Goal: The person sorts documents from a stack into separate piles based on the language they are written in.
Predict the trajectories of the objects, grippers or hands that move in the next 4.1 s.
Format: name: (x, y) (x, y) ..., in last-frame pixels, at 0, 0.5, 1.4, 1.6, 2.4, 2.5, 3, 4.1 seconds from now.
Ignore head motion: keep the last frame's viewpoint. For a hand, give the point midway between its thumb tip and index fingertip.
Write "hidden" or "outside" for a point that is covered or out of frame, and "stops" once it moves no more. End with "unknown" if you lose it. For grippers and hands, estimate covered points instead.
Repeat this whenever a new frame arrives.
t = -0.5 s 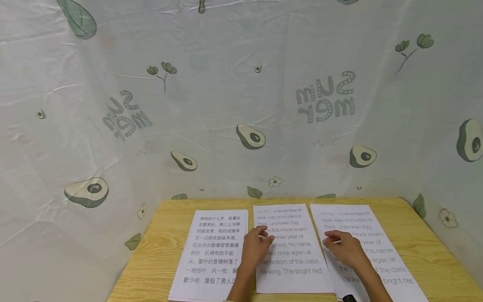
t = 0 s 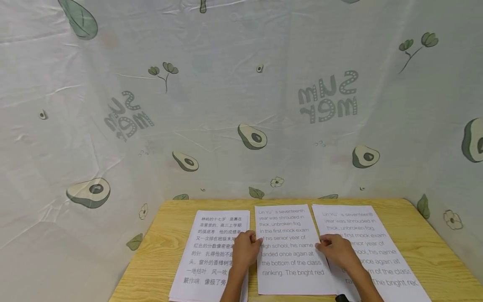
white sheet with English text: (291, 247) (290, 246) (289, 245) (290, 243) (320, 241) (324, 242) (343, 244) hidden
left hand: (265, 239) (264, 242) (261, 234) (261, 231) (290, 228) (294, 229) (309, 231) unknown
right hand: (323, 242) (322, 242) (321, 239) (323, 237) (354, 233) (359, 234) (378, 237) unknown

